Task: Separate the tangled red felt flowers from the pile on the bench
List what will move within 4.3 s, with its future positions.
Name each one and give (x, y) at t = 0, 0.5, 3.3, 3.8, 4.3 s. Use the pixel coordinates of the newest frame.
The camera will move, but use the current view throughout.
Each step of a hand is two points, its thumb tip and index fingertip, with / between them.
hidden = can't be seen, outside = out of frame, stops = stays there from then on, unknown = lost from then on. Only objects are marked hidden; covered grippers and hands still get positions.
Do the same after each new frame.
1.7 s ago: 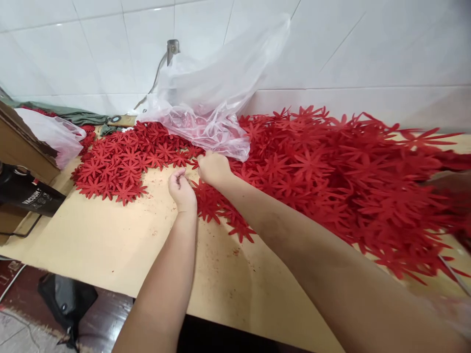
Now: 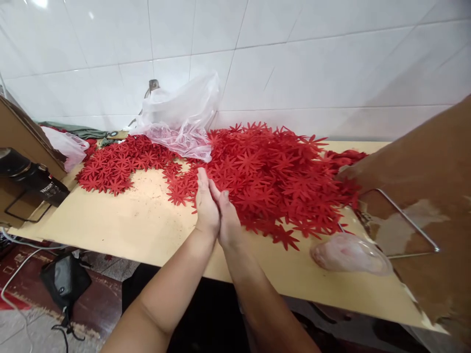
small stack of red felt flowers: (201, 189) (227, 202) (219, 198) (231, 199) (243, 199)
left hand: (201, 181)/(212, 168) (213, 177)/(241, 168) (214, 175)/(232, 168) (251, 177)/(241, 163) (234, 168)/(222, 163)
right hand: (224, 190)/(206, 179) (246, 193)/(229, 171) (235, 183)/(227, 157) (278, 173)/(251, 154) (279, 178)/(236, 157)

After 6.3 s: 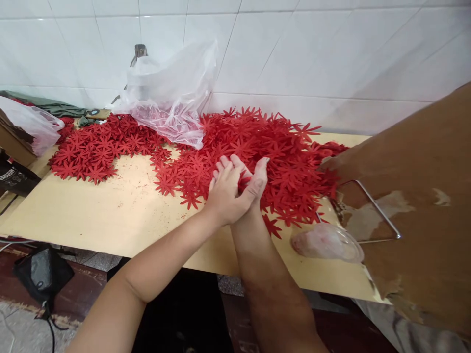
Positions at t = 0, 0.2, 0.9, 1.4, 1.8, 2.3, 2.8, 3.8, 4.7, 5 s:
small stack of red felt flowers: (241, 182) (221, 176) (202, 168) (200, 173) (208, 176) (197, 178) (195, 173) (203, 173) (201, 163) (192, 162)
right hand: (263, 158)/(224, 150) (260, 146)/(226, 141) (353, 227)/(343, 225) unknown

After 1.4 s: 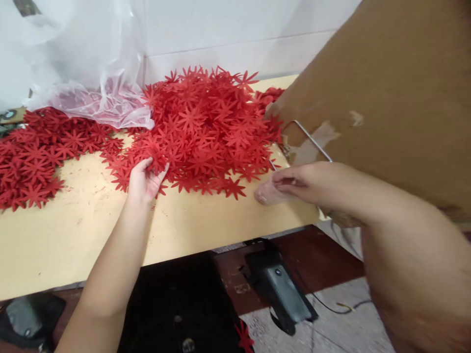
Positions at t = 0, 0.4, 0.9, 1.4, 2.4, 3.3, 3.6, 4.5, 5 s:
small stack of red felt flowers: (154, 163) (162, 164) (150, 170) (148, 165) (156, 162) (150, 152) (142, 154) (156, 149) (149, 154)
left hand: (152, 160)/(151, 157) (161, 158)/(158, 158) (132, 149)/(160, 146) (132, 153)/(156, 146) (153, 154)/(154, 150) (148, 149)/(146, 157) (141, 150)/(140, 157) (153, 150)/(151, 148) (147, 148)/(151, 150)

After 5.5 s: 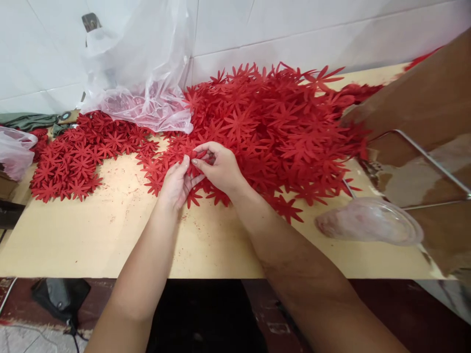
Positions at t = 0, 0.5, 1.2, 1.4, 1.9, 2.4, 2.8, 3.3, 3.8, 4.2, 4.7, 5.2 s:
left hand: (188, 153)/(198, 155) (194, 157)/(191, 155) (194, 154)/(188, 160) (184, 152)/(190, 159) (202, 159)/(198, 164) (198, 161)/(192, 163) (194, 167)/(190, 162) (202, 156)/(193, 160) (199, 156)/(193, 158) (195, 155)/(186, 162) (191, 156)/(187, 154) (199, 155)/(191, 155)
right hand: (193, 162)/(192, 155) (202, 148)/(198, 155) (208, 147)/(208, 133) (191, 160)/(190, 150) (200, 150)/(200, 158) (216, 134)/(217, 154) (202, 144)/(210, 154) (202, 143)/(211, 157) (198, 148)/(203, 165) (193, 158)/(195, 158) (197, 156)/(200, 154) (197, 155)/(205, 162)

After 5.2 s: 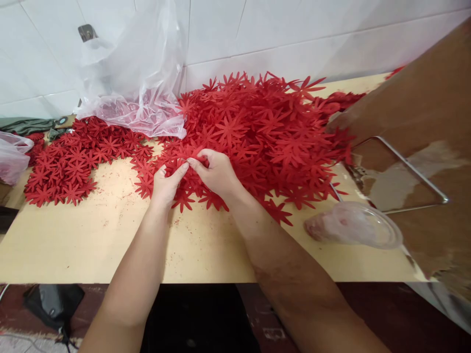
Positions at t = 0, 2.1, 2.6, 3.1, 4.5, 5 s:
small stack of red felt flowers: (184, 164) (173, 164) (172, 166) (175, 166) (176, 163) (191, 158)
left hand: (190, 161)/(183, 160) (171, 154)/(175, 156) (167, 157)/(175, 157) (169, 157)/(178, 157) (172, 157)/(169, 163) (192, 165)/(186, 164)

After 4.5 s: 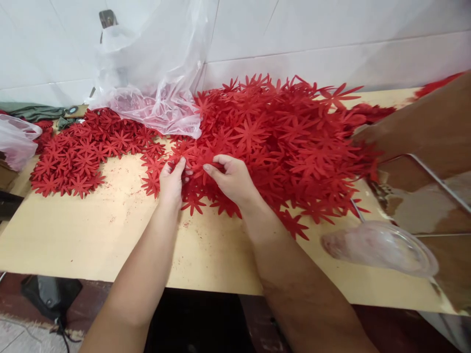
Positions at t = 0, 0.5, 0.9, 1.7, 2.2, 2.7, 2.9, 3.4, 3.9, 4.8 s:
small stack of red felt flowers: (191, 162) (208, 159) (208, 161) (186, 161) (192, 160) (210, 160) (213, 165) (205, 163) (204, 161) (196, 156)
left hand: (188, 155)/(184, 161) (209, 165)/(203, 164) (205, 162)/(200, 163) (183, 159)/(178, 163) (189, 158)/(183, 163) (203, 161)/(196, 164) (209, 163)/(199, 164) (199, 161)/(191, 164) (197, 163)/(193, 167) (192, 162)/(193, 153)
right hand: (201, 166)/(209, 171) (205, 157)/(212, 165) (203, 159)/(211, 171) (219, 151)/(222, 161) (221, 149)/(227, 167) (210, 160)/(215, 161) (199, 175)/(201, 175) (211, 158)/(211, 152) (230, 147)/(233, 152) (212, 157)/(210, 151)

